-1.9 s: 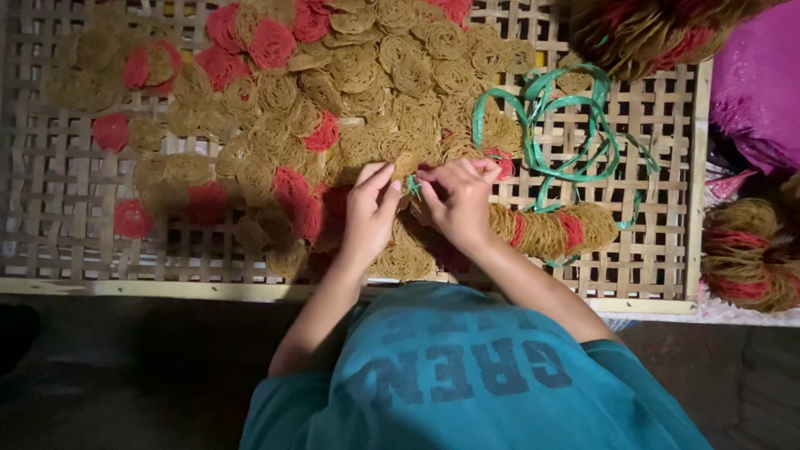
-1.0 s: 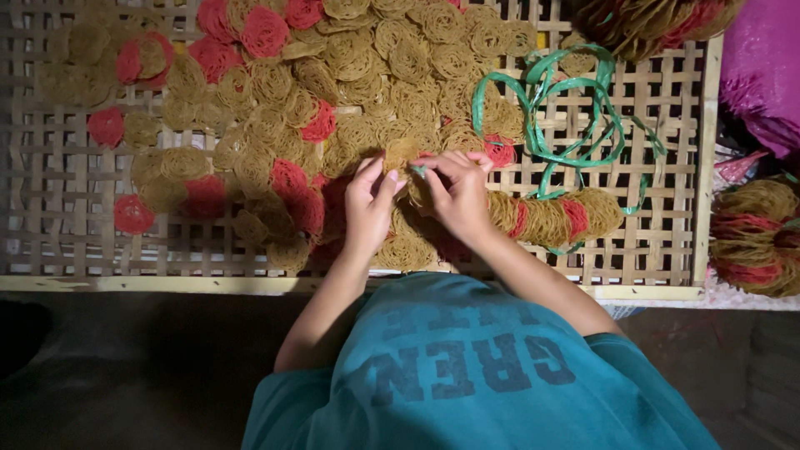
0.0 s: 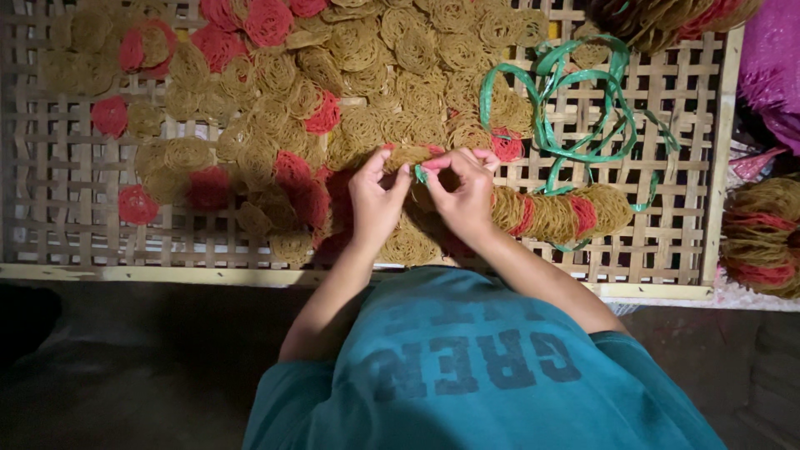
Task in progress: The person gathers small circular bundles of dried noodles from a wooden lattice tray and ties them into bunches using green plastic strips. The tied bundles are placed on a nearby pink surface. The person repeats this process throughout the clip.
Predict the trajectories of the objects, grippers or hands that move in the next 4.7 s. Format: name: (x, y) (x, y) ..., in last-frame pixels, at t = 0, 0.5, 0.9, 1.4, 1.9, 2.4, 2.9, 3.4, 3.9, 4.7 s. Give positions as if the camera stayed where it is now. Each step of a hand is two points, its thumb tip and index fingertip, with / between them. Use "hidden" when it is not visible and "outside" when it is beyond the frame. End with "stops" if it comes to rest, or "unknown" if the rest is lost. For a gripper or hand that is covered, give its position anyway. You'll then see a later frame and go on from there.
tan noodle disc: (405, 157) (399, 162) (418, 153) (426, 165) (422, 171) (419, 165) (415, 164) (430, 167) (433, 176) hidden
left hand: (408, 164)/(404, 152) (401, 167)/(402, 155) (404, 171)/(403, 148) (404, 177)/(420, 154) (406, 174)/(409, 166) (417, 184)/(412, 164) (411, 180)/(407, 160) (423, 188)/(419, 165) (420, 185)/(422, 178) (419, 167)/(420, 159)
right hand: (424, 171)/(428, 169) (422, 174)/(424, 173) (423, 171)/(428, 167) (430, 170)/(444, 140) (424, 181)/(434, 149) (435, 175)/(427, 165) (425, 190)/(421, 171) (435, 170)/(442, 139) (435, 178)/(438, 160) (439, 178)/(427, 164)

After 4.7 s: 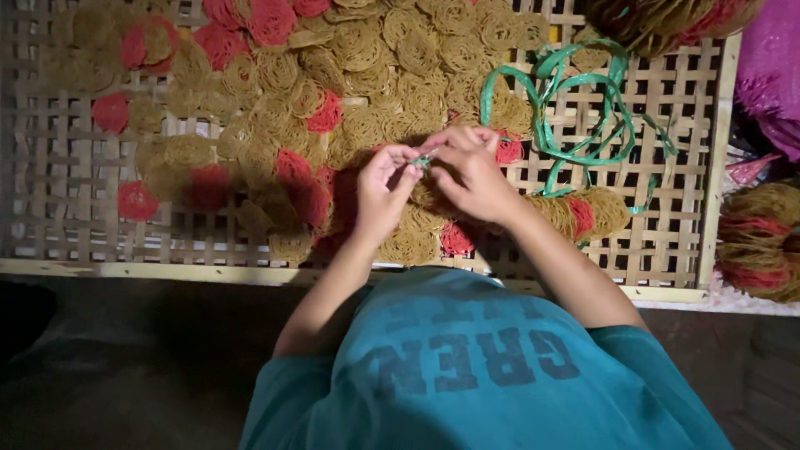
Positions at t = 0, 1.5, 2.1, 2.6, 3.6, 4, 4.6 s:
string of noodle discs on green plastic strip: (540, 215) (518, 212) (511, 211) (530, 212) (475, 201) (466, 193) (510, 209)
left hand: (416, 165)/(416, 157) (371, 168)/(376, 167) (378, 166)/(380, 168) (374, 166)/(376, 165) (367, 169)/(372, 165) stops
right hand: (436, 175)/(423, 162) (457, 191)/(422, 172) (429, 183)/(387, 167) (481, 195)/(449, 181) (437, 105)/(440, 98) (467, 162)/(438, 148) (457, 192)/(414, 174)

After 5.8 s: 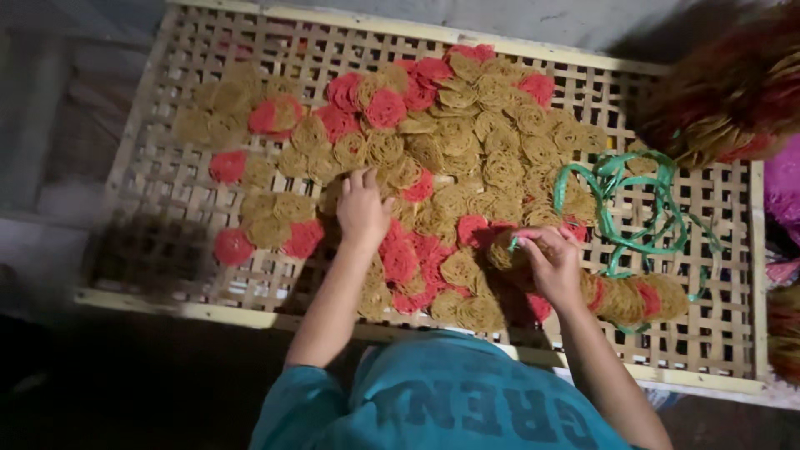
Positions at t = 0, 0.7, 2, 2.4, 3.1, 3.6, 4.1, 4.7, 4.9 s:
string of noodle discs on green plastic strip: (592, 292) (598, 286) (617, 288) (619, 288) (617, 289) (622, 299) (619, 292) stops
tan noodle disc: hidden hidden (511, 226) (516, 246) hidden hidden hidden hidden hidden
tan noodle disc: hidden hidden hidden hidden hidden hidden (370, 146) (513, 222) (523, 226)
left hand: (393, 195)/(381, 170) (454, 203)/(458, 184) (499, 244)/(499, 227) (502, 251)/(509, 237) (524, 246)/(519, 236) (365, 161)/(354, 141) (375, 157)/(362, 133) (499, 229)/(505, 208) (508, 237)/(519, 210)
right hand: (520, 242)/(517, 239) (517, 235)/(516, 228) (521, 236)/(522, 232) (524, 243)/(528, 223) (531, 258)/(535, 239) (540, 246)/(540, 243) (531, 245)/(529, 240) (515, 242)/(518, 238) (520, 237)/(525, 234)

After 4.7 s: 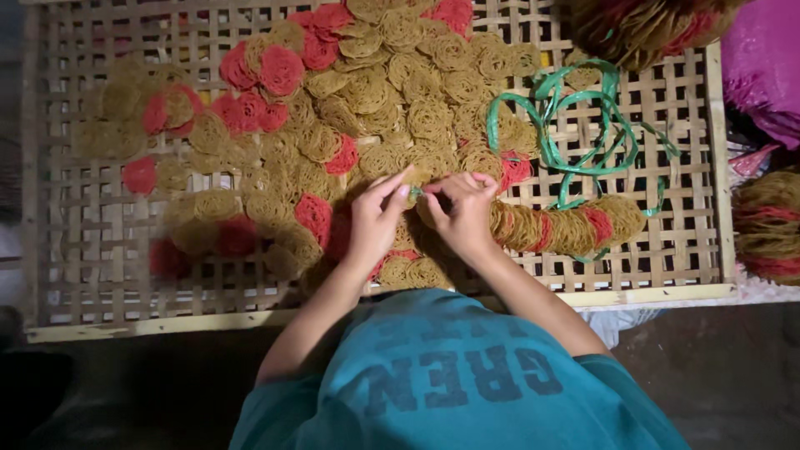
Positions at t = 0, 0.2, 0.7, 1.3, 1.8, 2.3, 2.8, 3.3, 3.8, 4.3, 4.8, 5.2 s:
tan noodle disc: (419, 179) (425, 181) (427, 192) (423, 195) (423, 199) (421, 207) (420, 203) hidden hidden hidden hidden hidden
red noodle disc: (281, 70) (281, 70) (281, 70) (281, 70) (281, 70) (281, 70) (281, 70) (281, 70) (283, 56) (361, 112) (418, 185) (429, 190)
left hand: (405, 188)/(408, 165) (413, 196)/(419, 165) (420, 188)/(426, 177) (413, 197)/(419, 185) (414, 198)/(417, 190) (412, 199)/(414, 190) (410, 200)/(414, 192) (419, 201)/(415, 197) (288, 85)/(283, 49) (348, 127)/(356, 114) (405, 197)/(408, 181) (422, 211)/(422, 185)
right hand: (428, 198)/(429, 193) (432, 192)/(436, 188) (432, 194)/(446, 189) (431, 193)/(441, 193) (429, 197)/(433, 195) (433, 201)/(432, 202) (430, 199)/(430, 195) (446, 202)/(441, 200) (438, 207)/(435, 202) (439, 196)/(438, 191) stops

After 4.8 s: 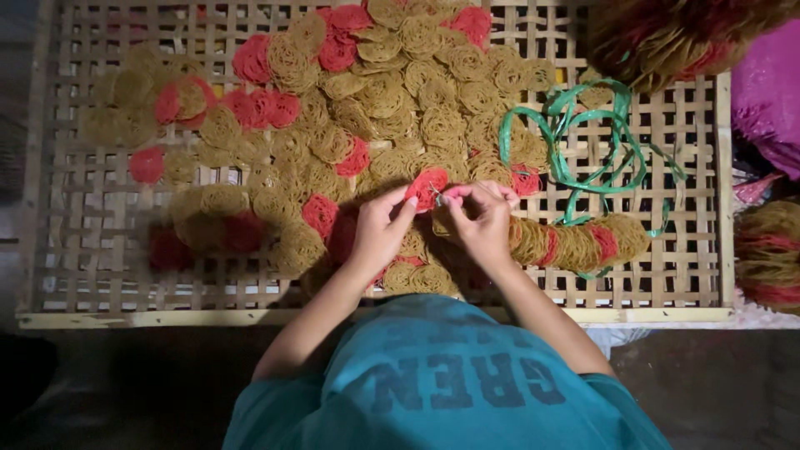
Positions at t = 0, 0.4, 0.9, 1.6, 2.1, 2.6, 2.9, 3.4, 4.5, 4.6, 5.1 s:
string of noodle discs on green plastic strip: (544, 244) (545, 242) (541, 240) (541, 251) (535, 240) (539, 246) (540, 229) (532, 222) (535, 231) stops
red noodle disc: (428, 189) (439, 194) (447, 196) (435, 220) (427, 212) (437, 220) (435, 203) (432, 196) (431, 213) stops
red noodle disc: (338, 54) (338, 54) (338, 54) (338, 54) (338, 54) (338, 54) (343, 35) (340, 49) (442, 182) (442, 184) (435, 195)
left hand: (415, 200)/(419, 184) (432, 214)/(434, 188) (428, 202)/(439, 190) (426, 214)/(432, 209) (416, 198)/(418, 192) (420, 168)/(418, 167) (344, 57)/(337, 30) (320, 50)/(316, 43) (426, 185)/(430, 177) (423, 187)/(427, 180) (423, 188)/(415, 177)
right hand: (444, 197)/(447, 196) (445, 197)/(452, 197) (448, 201)/(457, 202) (439, 216)/(452, 202) (445, 206)/(441, 196) (448, 205)/(442, 199) (442, 197)/(441, 192) (442, 182)/(440, 179) (437, 187)/(446, 186) (436, 188)/(446, 187) (431, 197)/(438, 182)

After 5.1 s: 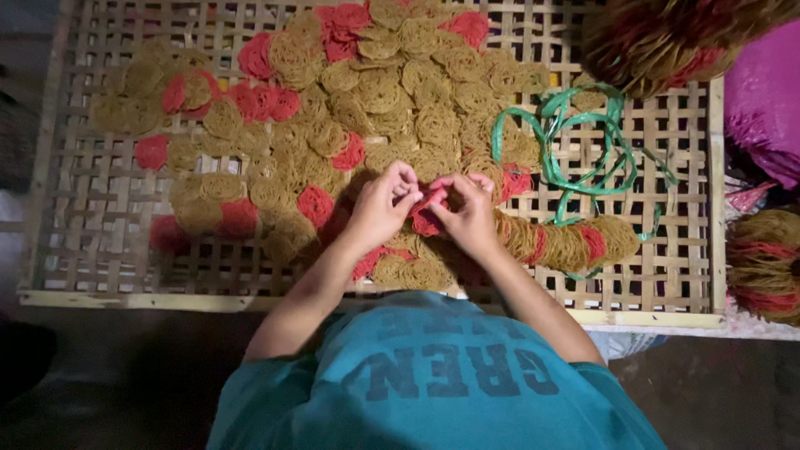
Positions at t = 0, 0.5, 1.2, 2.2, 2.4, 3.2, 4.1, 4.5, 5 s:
string of noodle discs on green plastic strip: (531, 241) (528, 238) (542, 224) (602, 252) (594, 235) (596, 242) (633, 260) stops
red noodle disc: (431, 200) (429, 207) (490, 220) (605, 264) (544, 231) (574, 240) hidden hidden hidden
left hand: (419, 193)/(412, 182) (416, 180)/(408, 168) (457, 203)/(463, 203) (506, 213)/(511, 214) (462, 192)/(467, 192) (485, 196)/(484, 201) (604, 221)/(611, 226) (647, 226)/(654, 232) (649, 229)/(650, 222)
right hand: (428, 202)/(434, 188) (430, 191)/(431, 183) (689, 224)/(696, 225) (740, 234)/(735, 238) (768, 238)/(766, 242) (768, 245)/(771, 248) (692, 229)/(690, 229) (668, 216)/(678, 216) (678, 227)/(681, 225)

